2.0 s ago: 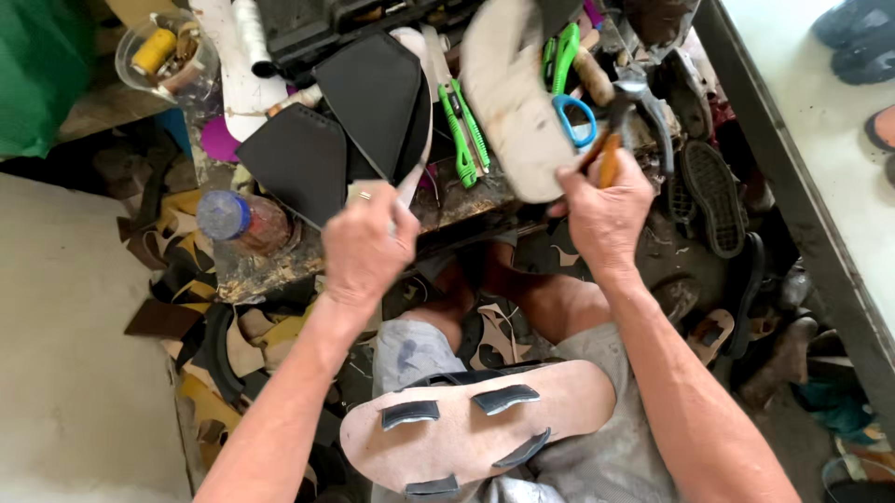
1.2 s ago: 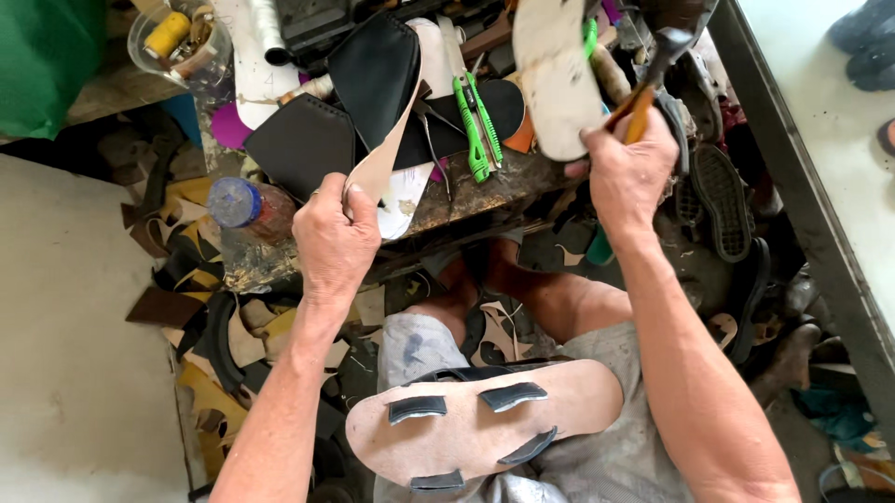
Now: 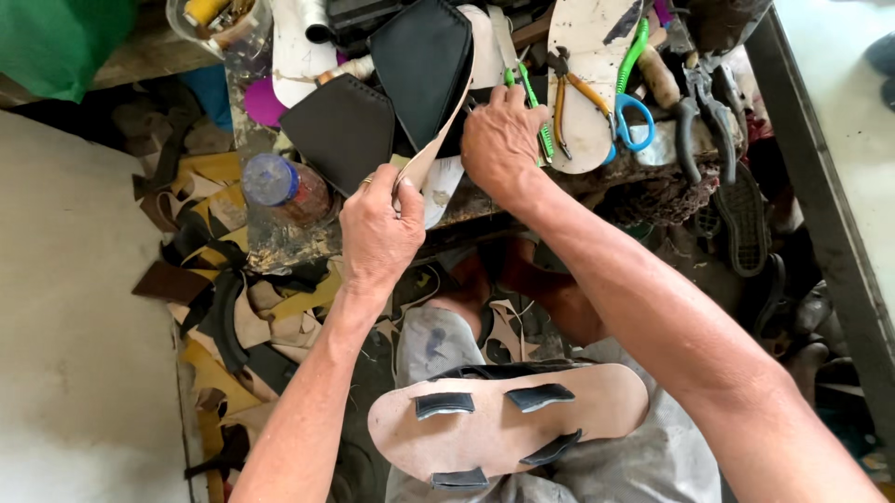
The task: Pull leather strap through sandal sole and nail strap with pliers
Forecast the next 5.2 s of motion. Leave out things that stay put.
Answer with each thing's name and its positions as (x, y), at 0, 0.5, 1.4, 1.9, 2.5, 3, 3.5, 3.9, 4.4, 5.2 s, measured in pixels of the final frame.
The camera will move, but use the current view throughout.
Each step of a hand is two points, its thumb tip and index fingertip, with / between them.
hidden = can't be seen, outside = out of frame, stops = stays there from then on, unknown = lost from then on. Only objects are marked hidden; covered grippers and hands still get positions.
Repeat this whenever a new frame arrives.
tan sandal with black straps on a last: (506, 419) (506, 419) (516, 420) (516, 423) (524, 414) (525, 415) (523, 417) (523, 413) (527, 410) (532, 422)
dark metal lasting pliers: (475, 106) (517, 89) (511, 497) (476, 489) (483, 462) (482, 480) (515, 492) (520, 471) (510, 465) outside
black sole with tan underside: (439, 123) (452, 127) (459, 233) stops
left hand: (403, 183)/(399, 196) (415, 187)/(413, 194) (403, 450)/(417, 410) (403, 447)/(416, 423) (410, 420)/(425, 401) (428, 452)/(432, 399) (433, 465)/(435, 409) (460, 449)/(437, 404) (457, 433)/(442, 399) (461, 491)/(432, 425)
right hand: (484, 132)/(492, 128) (530, 72)/(522, 96) outside outside (486, 496)/outside outside outside outside outside outside

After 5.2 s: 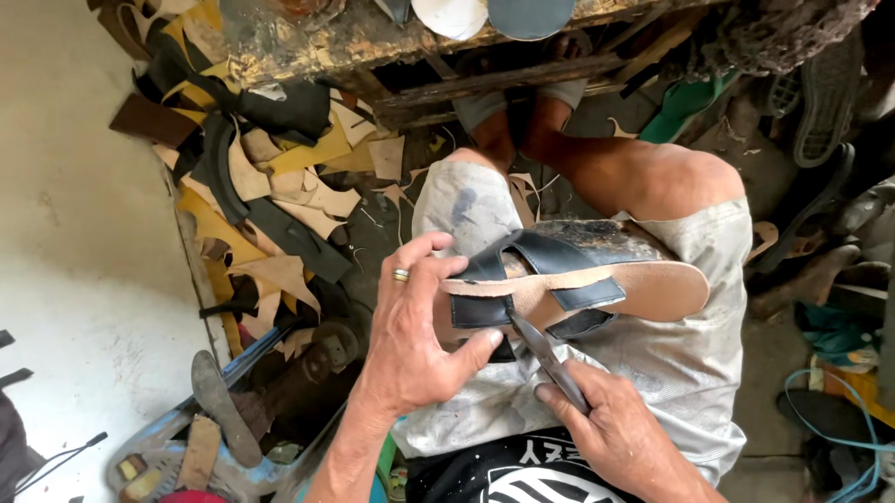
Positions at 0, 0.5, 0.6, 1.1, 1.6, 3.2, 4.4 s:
tan sandal with black straps on a last: (557, 284) (560, 284) (560, 281) (554, 286) (548, 291) (535, 299) (540, 289)
white insole: (450, 15) (450, 15) (450, 15) (450, 15) (450, 15) (450, 15) outside
left hand: (491, 336)/(461, 266) (471, 293)/(469, 277) (471, 298)/(471, 276) (410, 245)/(412, 234) (440, 29)/outside unknown
right hand: (544, 389)/(574, 411) (552, 380)/(580, 403) (554, 380)/(580, 401) (556, 377)/(582, 393) (550, 376)/(582, 389) (513, 341)/(543, 338) (542, 377)/(572, 382)

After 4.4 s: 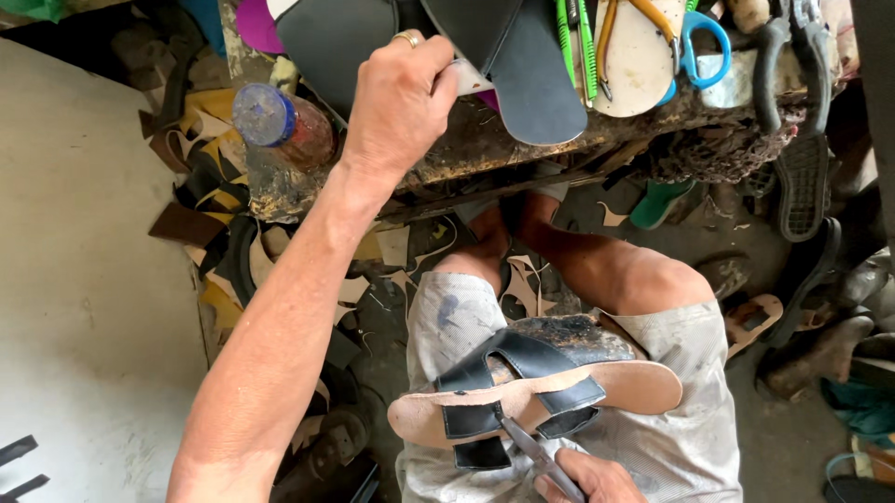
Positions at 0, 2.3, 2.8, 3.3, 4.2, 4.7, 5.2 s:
black sole with tan underside: (538, 77) (538, 77) (538, 77) (538, 77) (542, 122) (473, 142) (520, 29)
black kite-shaped leather piece: (475, 25) (475, 25) (475, 25) (475, 25) (500, 43) (458, 78) (482, 2)
white insole: (468, 75) hidden outside outside outside stops
left hand: (439, 61)/(429, 84) outside outside unknown

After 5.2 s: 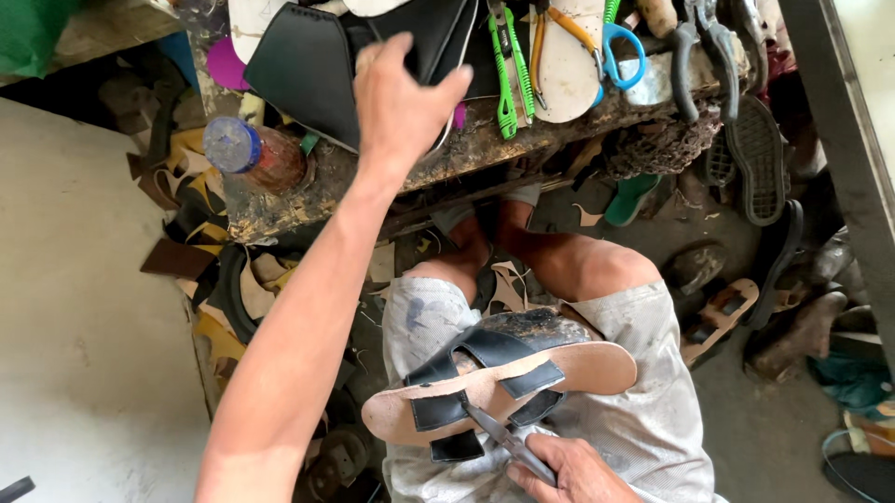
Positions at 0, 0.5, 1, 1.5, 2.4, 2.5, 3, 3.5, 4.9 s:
tan sandal with black straps on a last: (499, 380) (500, 380) (498, 383) (500, 382) (502, 382) (490, 395) (498, 380) (499, 392) (505, 407)
dark metal lasting pliers: (509, 443) (510, 443) (508, 444) (511, 445) (507, 440) (506, 443) (500, 426) (501, 442) (503, 459)
black sole with tan underside: (456, 49) (579, 40) (575, 47) (575, 47) hidden hidden hidden hidden hidden
black kite-shaped leather piece: (422, 28) (514, 24) (495, 38) (495, 38) hidden hidden hidden hidden hidden
left hand: (465, 69)/(405, 32) (495, 30)/(485, 6) (433, 129)/(431, 136) (423, 123)/(429, 129) (378, 381)/(385, 372) (392, 386)/(400, 375) (394, 362)/(402, 358) (397, 383)/(409, 374) (435, 432)/(440, 419)
right hand: (514, 472)/(539, 478) (514, 474)/(542, 479) (510, 474)/(537, 478) (511, 475)/(541, 479) (508, 478)/(538, 494) (505, 476)/(536, 493) (498, 447)/(525, 466) (506, 476)/(530, 493) (501, 488)/outside

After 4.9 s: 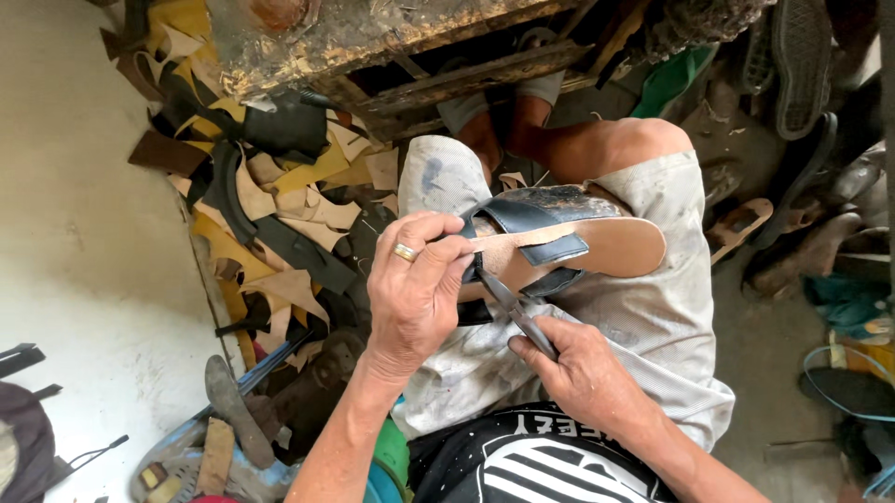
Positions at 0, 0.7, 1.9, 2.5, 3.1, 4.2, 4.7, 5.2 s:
tan sandal with black straps on a last: (531, 249) (530, 244) (515, 247) (505, 252) stops
dark metal lasting pliers: (519, 314) (518, 313) (536, 290) (621, 260) (736, 377) (497, 281) (488, 284) (526, 346)
left hand: (463, 250)/(466, 245) (461, 248)/(469, 246) (446, 254)/(454, 255) (446, 253)/(453, 247) (446, 273)/(412, 200) (448, 281)/(400, 197) (454, 278)/(402, 201) (405, 293)/(391, 225)
right hand: (516, 341)/(548, 359) (515, 339)/(548, 359) (523, 339)/(524, 343) (572, 321)/(593, 346) (598, 362)/(622, 422) (500, 327)/(531, 341) (495, 330)/(526, 341) (523, 387)/(534, 397)

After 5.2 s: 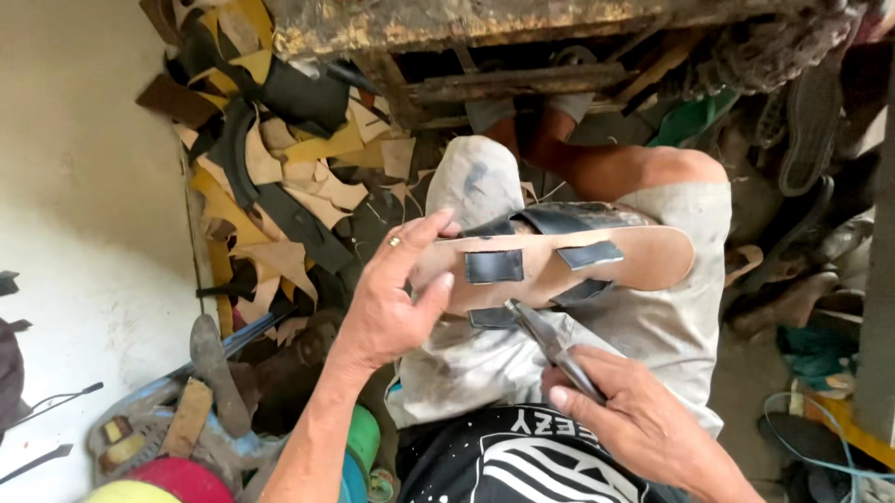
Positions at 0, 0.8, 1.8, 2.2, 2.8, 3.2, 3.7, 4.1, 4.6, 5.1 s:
dark metal lasting pliers: (554, 349) (511, 320) (507, 312) (506, 316) (504, 317) (506, 310) (508, 306) (507, 305) (515, 320) (638, 308)
left hand: (447, 279)/(449, 209) (454, 252)/(466, 229) (443, 188)/(455, 176) outside outside (424, 81)/(435, 73) (470, 231)/(475, 233) (471, 228)/(477, 234) (469, 239)/(477, 242) (466, 241)/(474, 244)
right hand: (549, 388)/(553, 400) (500, 352)/(528, 374) (507, 328)/(530, 344) (507, 328)/(530, 340) (508, 330)/(531, 340) (505, 325)/(530, 340) (504, 323)/(529, 342) (503, 324)/(528, 342) (509, 347)/(534, 366) (567, 329)/(575, 365)

